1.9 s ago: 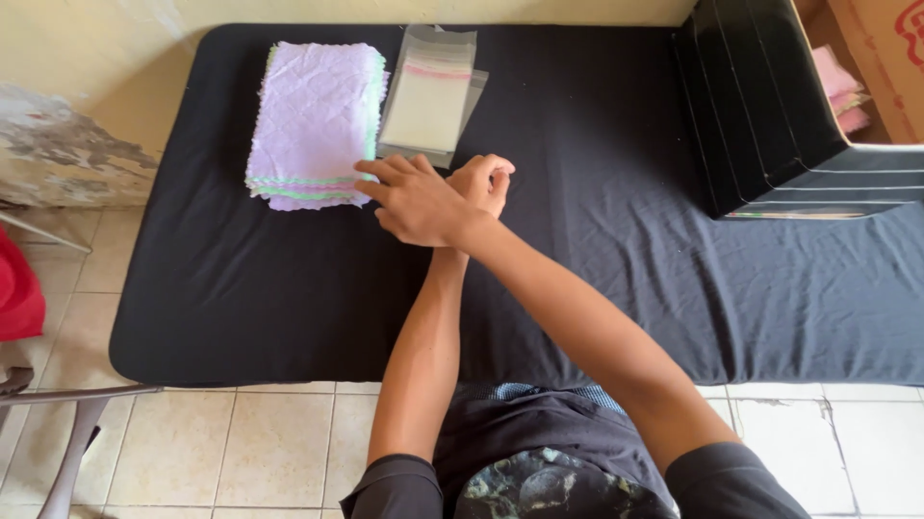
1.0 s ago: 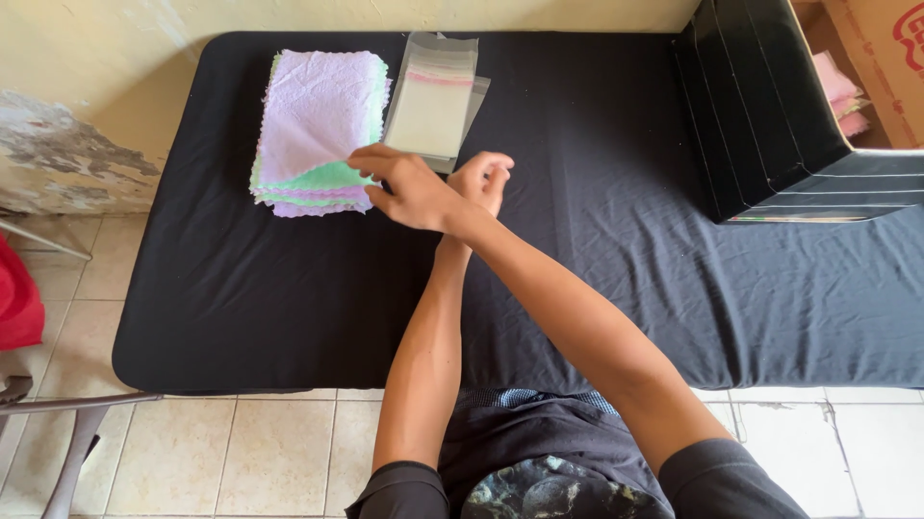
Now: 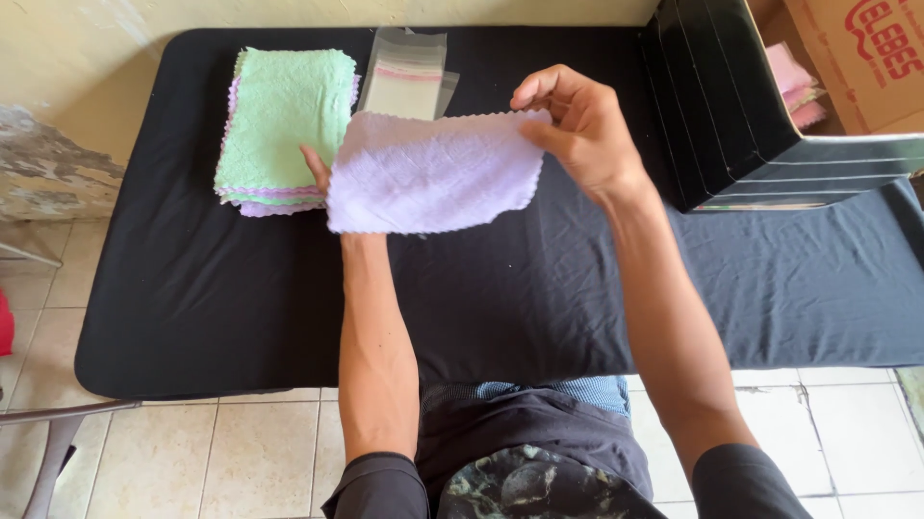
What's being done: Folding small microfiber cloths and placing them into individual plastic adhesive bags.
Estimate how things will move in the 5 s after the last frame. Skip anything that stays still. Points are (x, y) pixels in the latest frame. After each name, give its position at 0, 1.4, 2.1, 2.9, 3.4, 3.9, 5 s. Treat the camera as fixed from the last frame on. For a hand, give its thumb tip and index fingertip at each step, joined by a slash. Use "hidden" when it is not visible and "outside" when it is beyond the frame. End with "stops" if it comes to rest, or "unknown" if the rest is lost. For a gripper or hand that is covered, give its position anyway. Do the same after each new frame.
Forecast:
lilac and green microfiber cloth: (436, 170) (521, 196) (520, 182) (520, 185) (522, 186) (515, 187) (525, 186)
left hand: (343, 119)/(369, 102) (434, 161)/(431, 157) (500, 178)/(502, 145) (501, 182)/(495, 147) (504, 180)/(495, 145) (571, 176)/(570, 151) (496, 177)/(470, 139)
right hand: (523, 128)/(518, 103) (604, 146)/(597, 141) (502, 158)/(497, 135) (512, 177)/(511, 146) (561, 173)/(569, 138) (566, 178)/(579, 140) (570, 174)/(580, 139)

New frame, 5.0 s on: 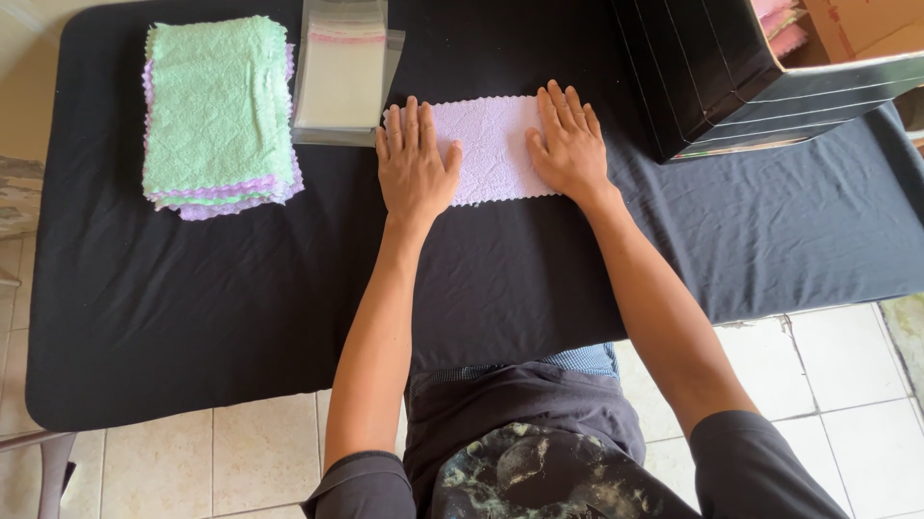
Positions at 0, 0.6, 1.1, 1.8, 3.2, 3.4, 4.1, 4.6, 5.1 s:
lilac and green microfiber cloth: (488, 150) (486, 149) (481, 150) (490, 150) (488, 169) stops
left hand: (456, 143)/(423, 103) (454, 143)/(426, 106) (455, 143)/(424, 103) (451, 141)/(427, 105) (433, 220)/(433, 213) (450, 176)/(455, 162) (470, 183)/(453, 127) (473, 165)/(450, 127) (472, 168)/(450, 128)
right hand: (535, 131)/(544, 91) (443, 149)/(448, 115) (513, 132)/(523, 90) (547, 129)/(550, 94) (602, 185)/(573, 184) (572, 158)/(542, 138) (442, 162)/(445, 129) (484, 159)/(484, 123) (528, 157)/(531, 114)

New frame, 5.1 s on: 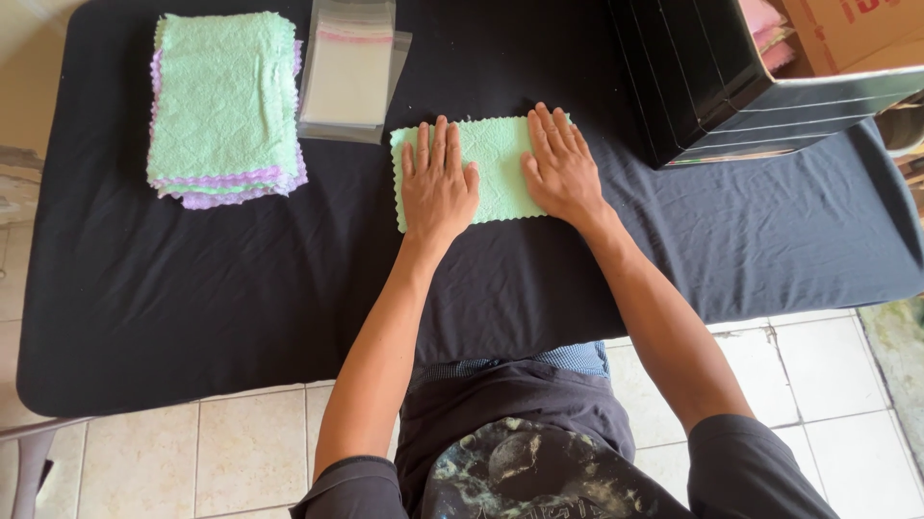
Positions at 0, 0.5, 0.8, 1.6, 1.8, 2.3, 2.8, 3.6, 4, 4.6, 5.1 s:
lilac and green microfiber cloth: (492, 170) (480, 173) (480, 171) (488, 171) (486, 171) (489, 168) (490, 169) (493, 169) (496, 169) (484, 173) (471, 170)
left hand: (473, 168)/(453, 129) (536, 142)/(525, 114) (556, 154)/(532, 126) (467, 162)/(441, 124) (466, 160)/(440, 121) (463, 164)/(442, 123) (467, 163)/(440, 125) (465, 165)/(440, 126) (466, 166)/(442, 127) (490, 134)/(482, 133) (467, 141)/(459, 133)
right hand: (528, 160)/(531, 118) (526, 161)/(532, 119) (529, 162)/(534, 117) (526, 158)/(535, 116) (500, 145)/(509, 104) (457, 162)/(465, 131) (525, 159)/(534, 121) (566, 162)/(569, 137) (568, 152)/(565, 126) (504, 197)/(507, 155) (491, 210)/(490, 207)

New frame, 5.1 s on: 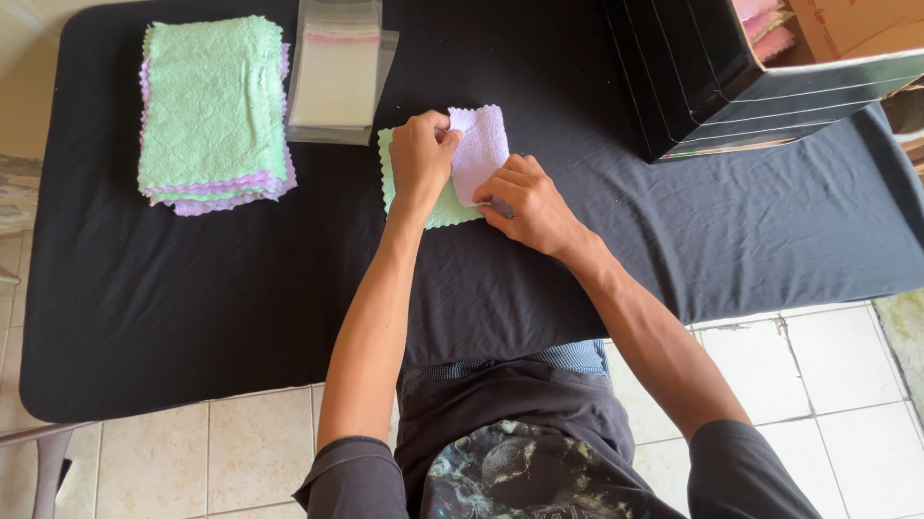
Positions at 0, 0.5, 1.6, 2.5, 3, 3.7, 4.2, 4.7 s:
lilac and green microfiber cloth: (459, 167) (451, 169) (441, 167) (442, 171) (454, 172) (458, 178) (451, 172) (451, 172)
left hand: (456, 137)/(449, 130) (447, 138)/(438, 120) (515, 220)/(504, 173) (523, 238)/(507, 194) (468, 105)/(482, 114) (495, 126)/(495, 137) (442, 115)/(453, 110) (405, 141)/(395, 134)
right hand: (479, 208)/(478, 205) (471, 212)/(474, 213) (489, 178)/(472, 157) (455, 142)/(428, 127) (486, 183)/(455, 159) (487, 266)/(461, 215) (469, 254)/(451, 220) (435, 249)/(420, 223)

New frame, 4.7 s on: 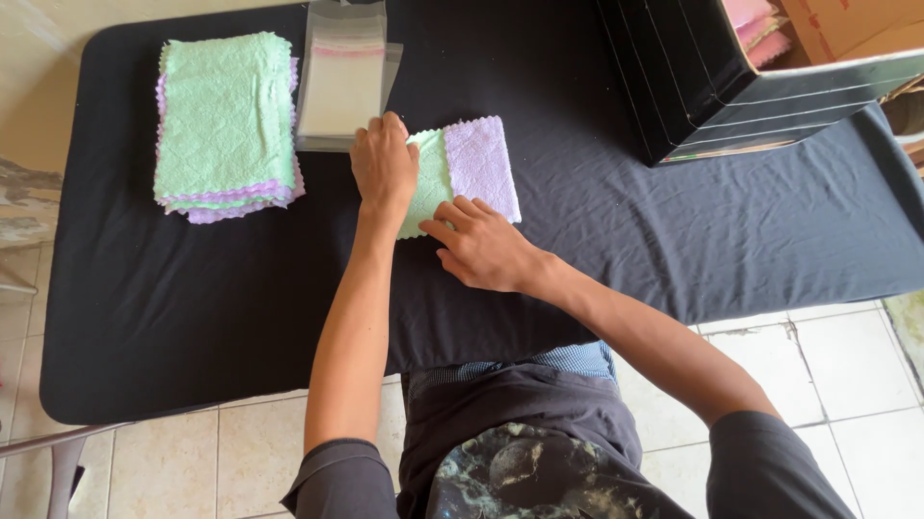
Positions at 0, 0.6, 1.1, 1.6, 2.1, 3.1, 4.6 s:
lilac and green microfiber cloth: (456, 176) (474, 163) (478, 173) (482, 172) (485, 169) (474, 173) (481, 166)
left hand: (411, 147)/(401, 140) (442, 112)/(440, 100) (473, 117)/(483, 125) (482, 117)/(492, 121) (476, 173)/(481, 150) (540, 243)/(511, 192) (490, 106)/(487, 137)
right hand: (441, 251)/(426, 226) (439, 209)/(437, 207) (502, 205)/(489, 204) (510, 204)/(495, 201) (514, 194)/(504, 180) (462, 156)/(436, 149) (470, 225)/(445, 182)

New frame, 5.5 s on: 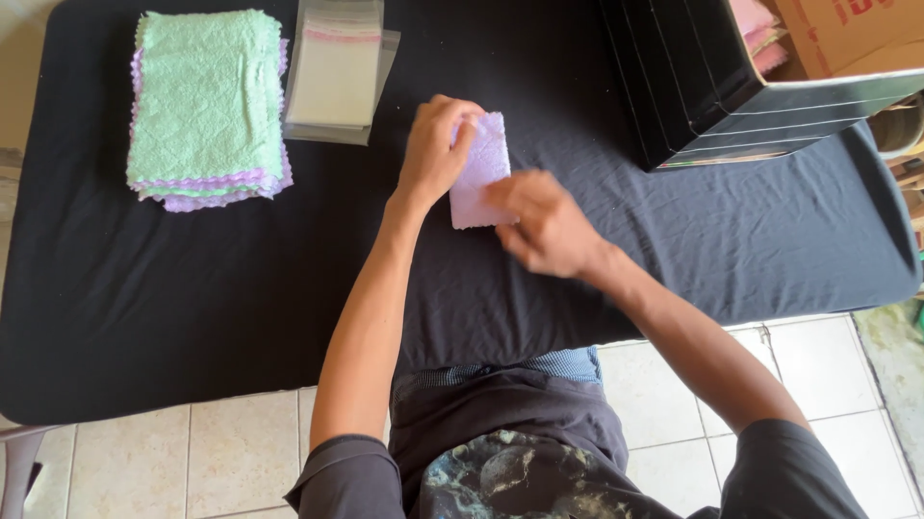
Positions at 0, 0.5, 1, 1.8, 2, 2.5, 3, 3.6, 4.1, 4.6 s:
lilac and green microfiber cloth: (479, 170) (480, 170) (481, 166) (486, 178) (489, 191) (492, 194) (503, 181) (504, 182) (483, 194) hidden
left hand: (471, 124)/(481, 116) (448, 138)/(448, 116) (453, 137)/(440, 116) (465, 169)/(470, 145) (465, 192)/(478, 178) (461, 207)/(482, 200) (472, 190)/(471, 154) (474, 201)/(463, 164) (481, 191)/(464, 154) (530, 195)/(503, 153)
right hand: (499, 226)/(481, 203) (493, 151)/(507, 148) (500, 138)/(502, 135) (499, 161)/(497, 147) (512, 176)/(500, 161) (526, 174)/(504, 180) (457, 197)/(452, 169) (465, 218)/(468, 163) (494, 206)/(492, 157) (496, 215)/(492, 160)

